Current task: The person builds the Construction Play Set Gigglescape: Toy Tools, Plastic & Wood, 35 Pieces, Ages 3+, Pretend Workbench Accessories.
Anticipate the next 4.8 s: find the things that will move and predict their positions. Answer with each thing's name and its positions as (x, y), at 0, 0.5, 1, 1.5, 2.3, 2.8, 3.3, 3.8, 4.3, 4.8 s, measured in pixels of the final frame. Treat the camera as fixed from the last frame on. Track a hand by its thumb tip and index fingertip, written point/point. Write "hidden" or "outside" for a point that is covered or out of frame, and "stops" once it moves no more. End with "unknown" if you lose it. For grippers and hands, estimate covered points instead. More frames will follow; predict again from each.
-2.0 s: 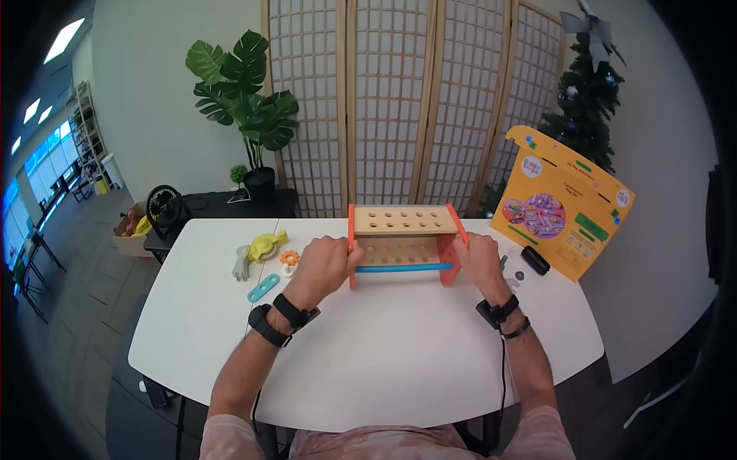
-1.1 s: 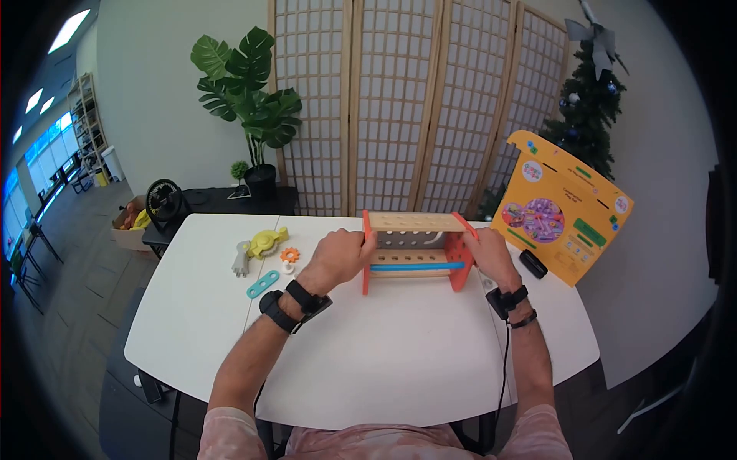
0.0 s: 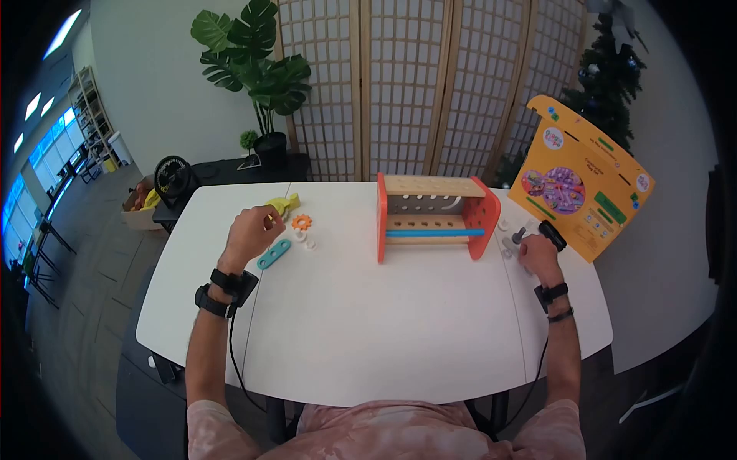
gray toy wrench: (511, 245) (515, 254) (518, 256) (451, 279) (413, 280) (413, 286) (405, 277) (402, 280) (395, 292) (405, 283)
white toy nut: (309, 244) (311, 250) (312, 256) (354, 270) (382, 280) (383, 291) (382, 275) (382, 266) (385, 259) (401, 256)
left hand: (280, 223)/(276, 222) (305, 243)/(305, 238) (319, 256)/(316, 251) (352, 272)/(356, 265) (371, 274)/(382, 266) (373, 288)/(385, 275) (369, 260)/(373, 260) (367, 253)/(372, 253) (365, 248)/(370, 241) (293, 236)/(286, 215)
right hand: (525, 256)/(523, 251) (522, 266)/(530, 261) (512, 266)/(516, 261) (461, 288)/(450, 282) (425, 280)/(428, 287) (421, 286)/(421, 284) (416, 289)/(410, 269) (411, 291)/(403, 271) (406, 291)/(384, 292) (413, 291)/(398, 284)

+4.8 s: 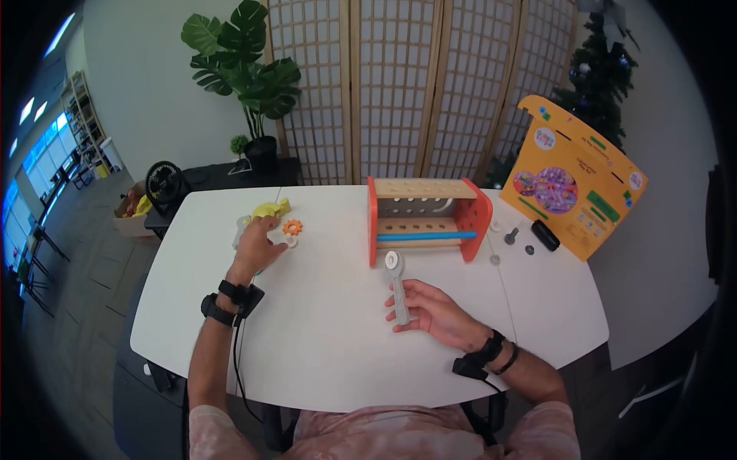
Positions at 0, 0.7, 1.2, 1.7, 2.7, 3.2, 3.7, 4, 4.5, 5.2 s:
gray toy wrench: (397, 287) (399, 281) (398, 276) (392, 261) (384, 245) (382, 237) stops
white toy bolt: (291, 240) (308, 235) (330, 233) (350, 230) (362, 223) (366, 218) (366, 218) hidden hidden hidden
left hand: (284, 242)/(276, 220) (312, 239)/(307, 233) (332, 241)/(327, 227) (347, 233)/(346, 224) (356, 221)/(357, 216) (359, 221)/(361, 214) (354, 222)/(362, 215) (359, 217)/(360, 211) (358, 217)/(357, 210) (360, 214)/(359, 202)
right hand: (406, 295)/(391, 288) (409, 291)/(395, 281) (411, 281)/(399, 274) (402, 261)/(393, 254) (388, 243)/(378, 238) stops

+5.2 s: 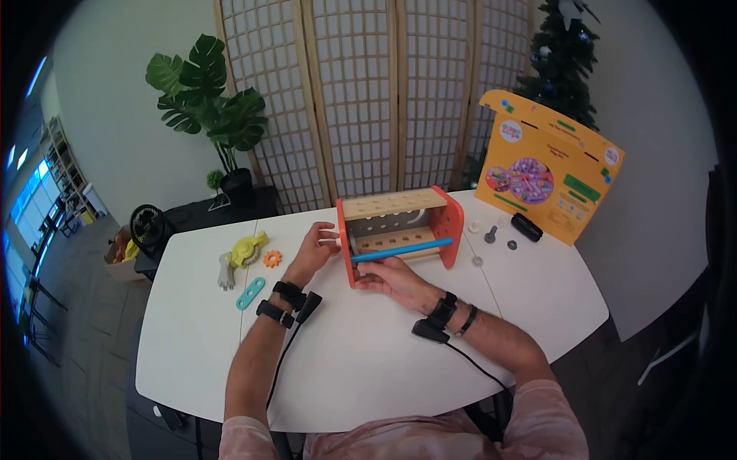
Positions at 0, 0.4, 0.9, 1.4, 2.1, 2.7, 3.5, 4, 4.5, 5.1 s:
gray toy wrench: (356, 256) (355, 257) (355, 257) (355, 259) (353, 264) (367, 304) (337, 292) (344, 319) (352, 319) (362, 329)
light gray toy nut: (477, 261) (477, 261) (477, 261) (477, 261) (477, 261) (477, 261) (477, 261) (462, 267) (443, 275) (378, 298)
left hand: (337, 236)/(334, 224) (334, 243)/(332, 227) (337, 236)/(332, 224) (339, 242)/(333, 226) (333, 244)/(329, 224) (309, 237)/(300, 218) (342, 301)/(349, 297) (347, 331)/(336, 325) (348, 315)/(353, 327) (359, 326)/(370, 335)

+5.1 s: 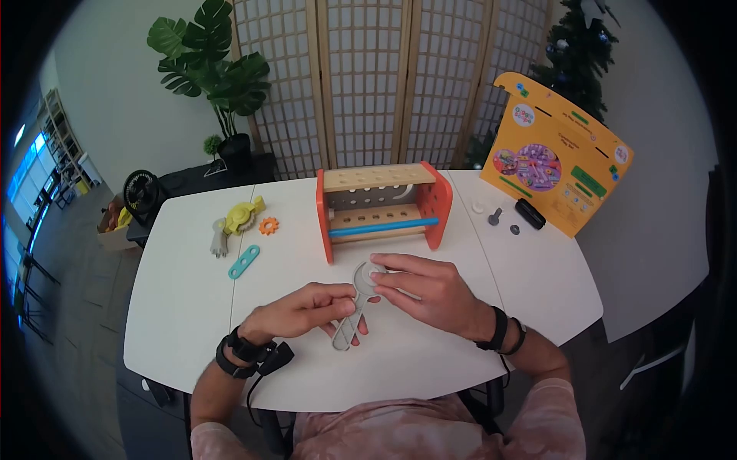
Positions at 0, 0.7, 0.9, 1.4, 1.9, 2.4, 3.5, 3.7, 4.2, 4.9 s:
gray toy wrench: (356, 306) (352, 293) (352, 291) (353, 287) (355, 285) (362, 288) (373, 315) (374, 314) (371, 311) (367, 308)
light gray toy nut: (375, 274) (365, 262) (365, 261) (364, 255) (365, 252) (373, 258) (492, 247) stops
dark gray toy bolt: (494, 216) (494, 216) (494, 216) (483, 205) (478, 196) (490, 223) stops
white toy bolt: hidden hidden hidden hidden hidden (489, 207) (504, 207) stops
left hand: (353, 303)/(363, 313) (350, 289)/(368, 290) (349, 284)/(366, 287) (349, 281)/(367, 282) (352, 279)/(368, 282) (360, 284)/(377, 284) (371, 315)/(380, 319) (372, 314)/(380, 319) (369, 310)/(376, 316) (364, 307)/(372, 313)
right hand: (384, 290)/(377, 276) (485, 180)/(479, 166) (498, 211)/(493, 208) (488, 207)/(483, 200) (479, 195)/(477, 183) (490, 208)/(489, 198) (496, 241)/(495, 240) (518, 226)/(514, 220) (519, 230)/(519, 225) (536, 213)/(532, 209)

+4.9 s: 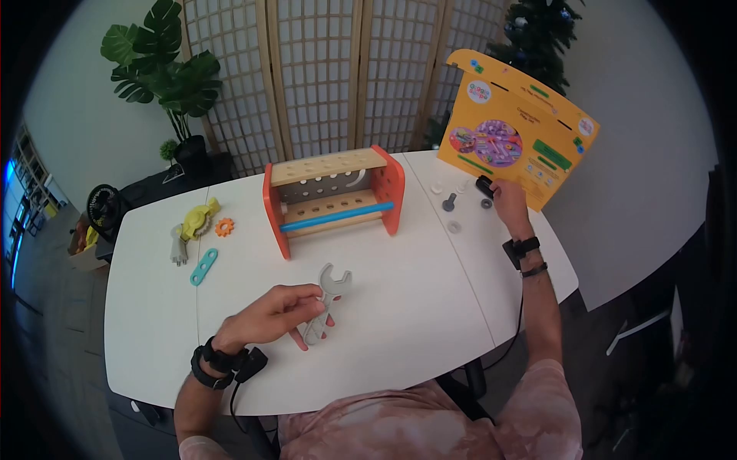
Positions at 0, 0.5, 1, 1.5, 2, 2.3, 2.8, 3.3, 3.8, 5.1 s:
wooden toy workbench with red sides: (333, 199) (333, 199) (333, 199) (333, 199) (333, 199) (333, 199) (333, 199) (325, 204) (309, 208) (309, 208)
gray toy wrench: (325, 302) (329, 304) (333, 304) (316, 309) (321, 307) (323, 310) (315, 290) (318, 278) (315, 263) (333, 219)
dark gray toy bolt: (449, 202) (449, 202) (449, 202) (449, 202) (449, 202) (449, 202) (449, 202) (449, 202) hidden (343, 129)
dark gray toy nut: (486, 204) (487, 207) (436, 206) (327, 272) (332, 269) (332, 275) (320, 255) (323, 243) (317, 230) (331, 195)
left hand: (321, 302)/(332, 307) (325, 303)/(334, 310) (327, 302)/(340, 310) (312, 303)/(330, 310) (316, 301)/(334, 309) (314, 308)/(332, 315) (309, 292)/(330, 281) (315, 280)/(334, 270) (310, 266)/(327, 254) (332, 217)/(336, 208)
right hand: (498, 189)/(493, 186) (487, 208)/(485, 203) (426, 208)/(434, 201) (335, 287)/(333, 268) (344, 280)/(333, 263) (346, 285)/(327, 254) (416, 160)/(413, 136) (382, 192)/(380, 174) (437, 186)/(432, 180) (346, 138)/(341, 120)

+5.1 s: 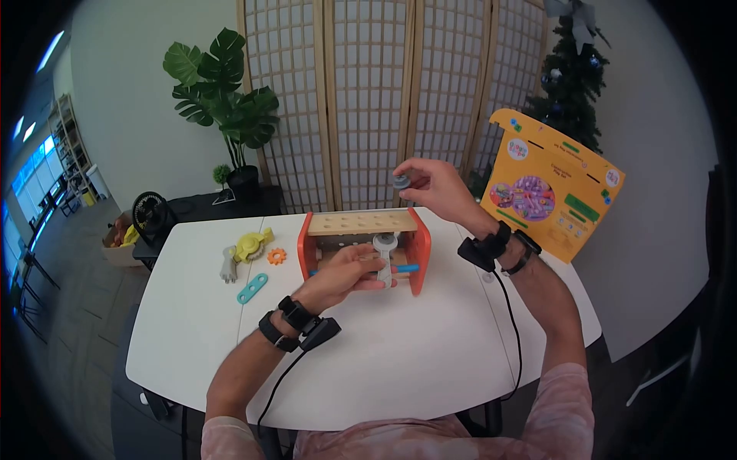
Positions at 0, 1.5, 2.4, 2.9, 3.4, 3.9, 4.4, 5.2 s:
dark gray toy bolt: (401, 182) (372, 209) stops
left hand: (385, 258)/(387, 251) (379, 236)/(385, 226) (372, 233)/(381, 225) stops
right hand: (402, 190)/(399, 174) (377, 199)/(372, 194) (379, 202)/(374, 197) (367, 206)/(382, 201) (365, 199)/(382, 200) (364, 202)/(383, 203) (370, 204)/(386, 204) (364, 203)/(380, 205)

